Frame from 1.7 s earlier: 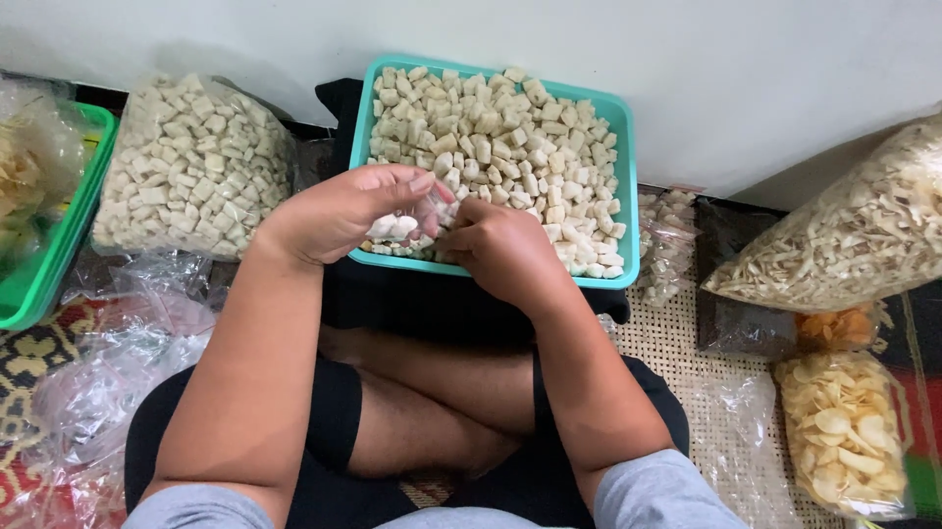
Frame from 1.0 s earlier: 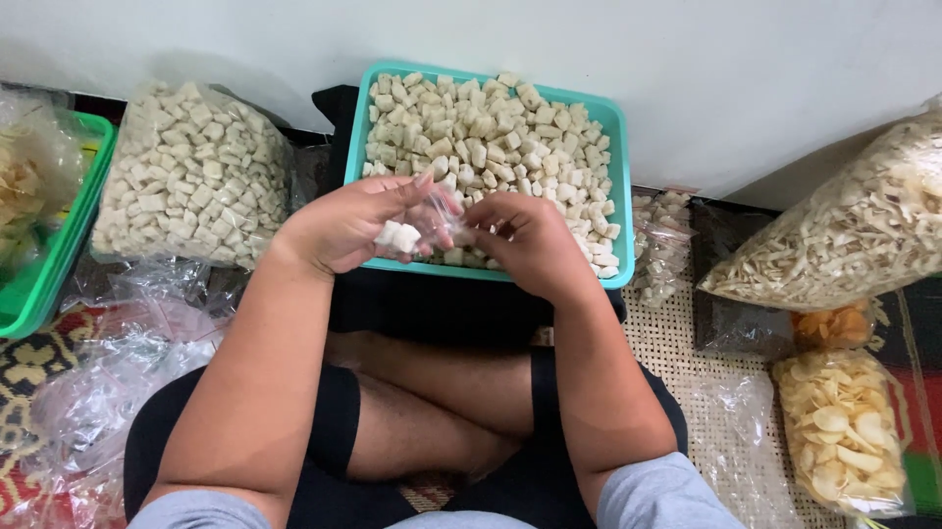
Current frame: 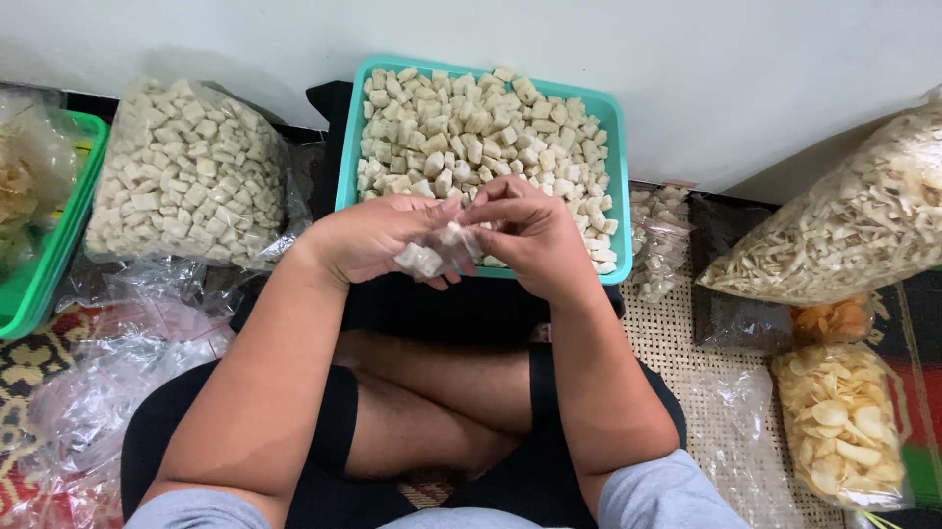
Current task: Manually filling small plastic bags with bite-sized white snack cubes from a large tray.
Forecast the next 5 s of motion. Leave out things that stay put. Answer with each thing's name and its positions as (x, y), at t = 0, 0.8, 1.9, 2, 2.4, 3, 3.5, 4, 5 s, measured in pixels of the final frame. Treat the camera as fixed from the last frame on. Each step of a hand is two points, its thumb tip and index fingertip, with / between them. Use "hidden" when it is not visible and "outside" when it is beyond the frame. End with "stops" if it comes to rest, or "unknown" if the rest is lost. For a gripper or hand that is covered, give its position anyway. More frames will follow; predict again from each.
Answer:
small clear plastic bag: (436, 253) (445, 275) (397, 219) (398, 221) (403, 228) (425, 253) (432, 265) (429, 276) (436, 267)
white snack cube: (452, 234) (429, 267) hidden hidden hidden hidden hidden hidden hidden
white snack cube: hidden hidden hidden hidden (467, 222) (455, 232) (448, 258) hidden hidden
left hand: (459, 196)/(464, 242) (480, 215)/(482, 260) (413, 155)/(434, 200) (415, 154)/(436, 202) (421, 165)/(440, 215) (457, 191)/(458, 241) (467, 202)/(466, 255) (471, 219)/(471, 265) (460, 228)/(453, 275)
right hand: (465, 237)/(462, 221) (445, 264)/(445, 264) (469, 248)/(464, 239) (469, 248)/(467, 242) (476, 233)/(466, 212) (464, 239)/(466, 222) (464, 260)/(458, 250) (459, 277)/(457, 280) (449, 271)/(457, 252)

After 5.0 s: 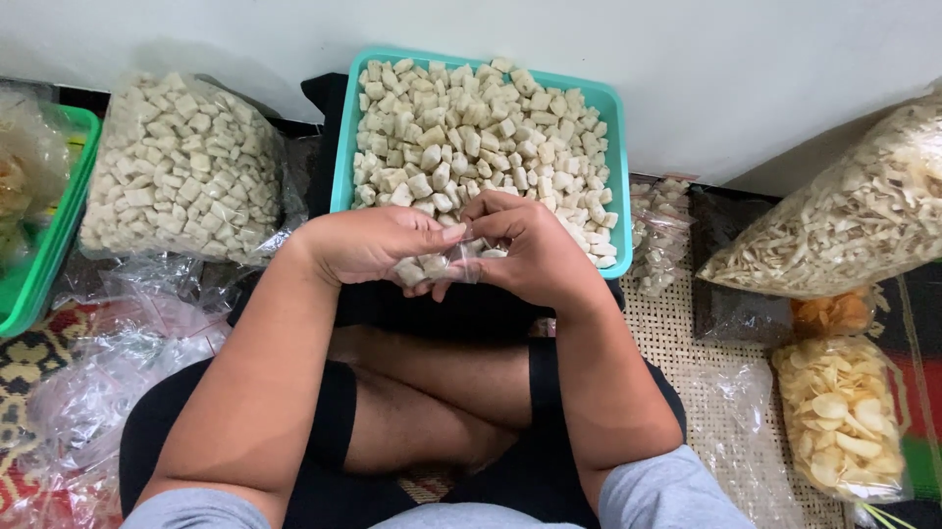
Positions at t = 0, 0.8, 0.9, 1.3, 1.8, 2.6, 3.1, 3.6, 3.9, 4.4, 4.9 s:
small clear plastic bag: (436, 266) (389, 210) (390, 209) (388, 211) (416, 233) (433, 253) (432, 254) (436, 262) (435, 262) (419, 248) (405, 229)
white snack cube: hidden hidden hidden (451, 191) (461, 207) (439, 238) hidden hidden hidden hidden hidden
left hand: (460, 227)/(453, 274) (403, 156)/(409, 212) (402, 156)/(408, 209) (406, 153)/(413, 211) (430, 182)/(443, 237) (458, 204)/(465, 254) (456, 203)/(465, 253) (467, 209)/(459, 259) (466, 208)/(455, 255) (444, 195)/(443, 239) (424, 170)/(438, 209)
right hand: (449, 270)/(457, 251) (460, 195)/(451, 177) (454, 200)/(453, 185) (464, 208)/(466, 185) (467, 219)/(477, 200) (451, 247)/(460, 229) (449, 242)/(456, 227) (439, 250)/(450, 249) (443, 249)/(450, 250) (473, 236)/(461, 223) (525, 228)/(518, 214)

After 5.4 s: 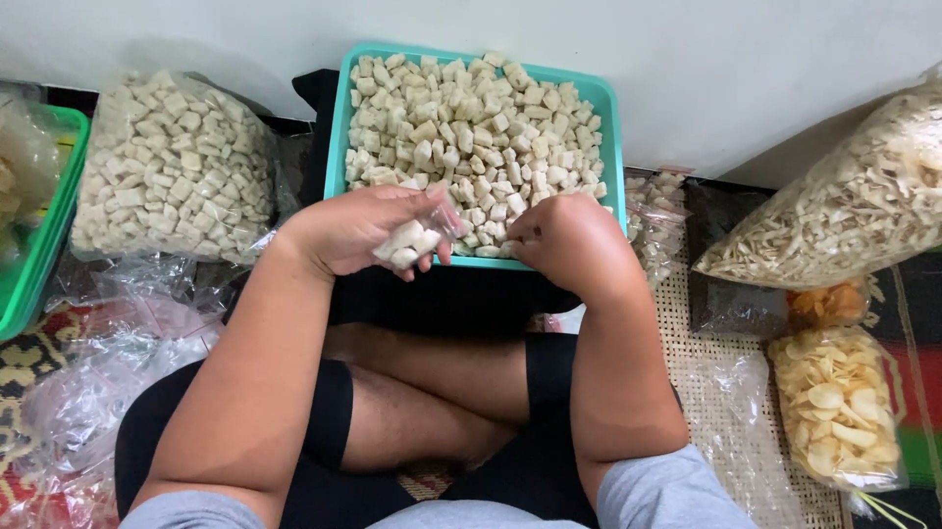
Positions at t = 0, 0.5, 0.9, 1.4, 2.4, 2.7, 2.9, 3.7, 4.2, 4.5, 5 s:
small clear plastic bag: (417, 237) (426, 245) (424, 245) (433, 251) (406, 219) (410, 222) (413, 225) (433, 245) (447, 237) (455, 228) (466, 222)
white snack cube: hidden hidden (483, 215) (453, 236) hidden hidden hidden hidden hidden hidden hidden
left hand: (444, 180)/(449, 228) (454, 189)/(458, 235) (449, 186)/(456, 238) (457, 195)/(469, 244) (419, 159)/(440, 205) (425, 163)/(444, 209) (426, 167)/(444, 213) (455, 191)/(466, 238) (467, 185)/(476, 203) (476, 191)/(469, 196) (471, 184)/(468, 183)
right hand: (527, 249)/(516, 243) (500, 250)/(507, 247) (502, 221)/(497, 204) (461, 239)/(458, 225) (479, 231)/(469, 216) (474, 235)/(470, 225) (474, 232)/(469, 226) (463, 230)/(453, 220) (475, 225)/(477, 219) (483, 205)/(494, 194) (492, 195)/(492, 197)

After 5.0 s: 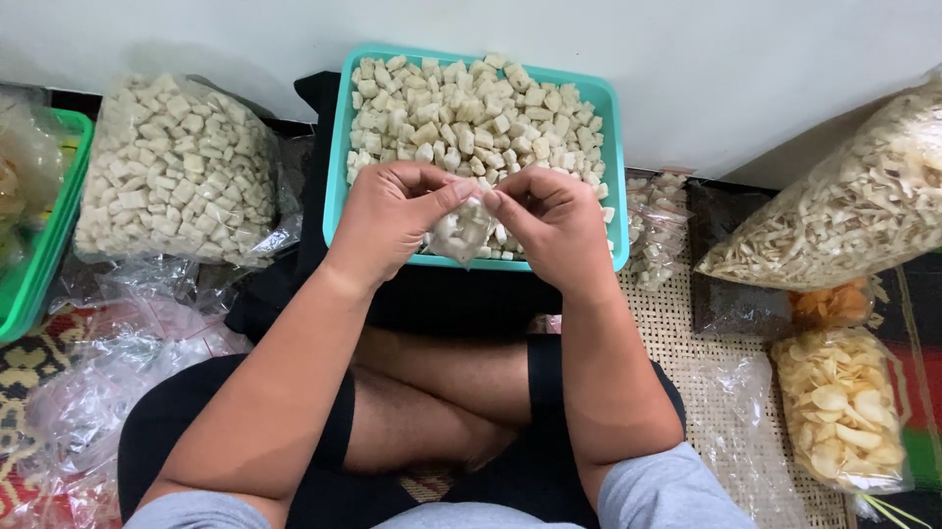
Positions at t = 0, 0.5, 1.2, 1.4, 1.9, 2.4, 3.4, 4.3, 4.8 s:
small clear plastic bag: (465, 226) (543, 212) (726, 234) (683, 237) (649, 214) (667, 209) hidden hidden hidden
small clear plastic bag: hidden hidden hidden hidden hidden hidden hidden (210, 286) (158, 312)
left hand: (470, 188)/(466, 187) (536, 165)/(541, 172) (719, 216)/(717, 218) (669, 224)/(668, 226) (641, 223)/(633, 221) (665, 229)/(652, 206) (418, 280)/(420, 264) (187, 297)/(189, 295) (127, 282)/(213, 295)
right hand: (491, 199)/(491, 201) (573, 177)/(574, 187) (746, 215)/(746, 213) (702, 228)/(696, 227) (664, 217)/(658, 213) (687, 216)/(687, 204) (446, 286)/(441, 270) (241, 284)/(238, 264) (171, 290)/(187, 312)

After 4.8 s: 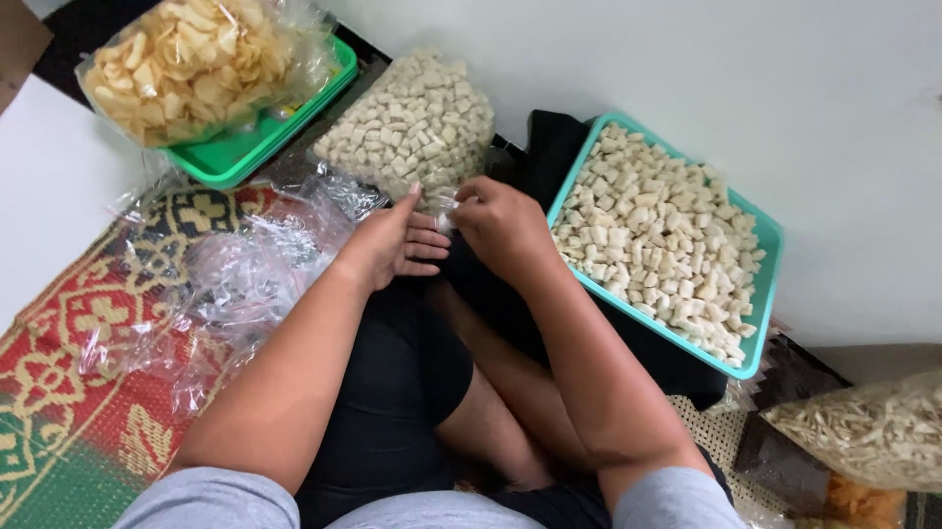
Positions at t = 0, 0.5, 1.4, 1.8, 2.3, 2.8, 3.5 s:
small clear plastic bag: (442, 216) (648, 238) (739, 257) (733, 249) (731, 249) (741, 258) (722, 257)
left hand: (414, 184)/(436, 226) (639, 229)/(627, 224) (727, 250)/(712, 227) (716, 213)/(687, 216) (732, 220)/(709, 204) (711, 296)/(789, 220) (732, 283)/(750, 241)
right hand: (462, 205)/(458, 227) (687, 265)/(671, 257) (753, 262)/(759, 259) (762, 260)/(774, 262) (768, 268)/(757, 245) (752, 284)/(745, 240) (748, 295)/(736, 247)

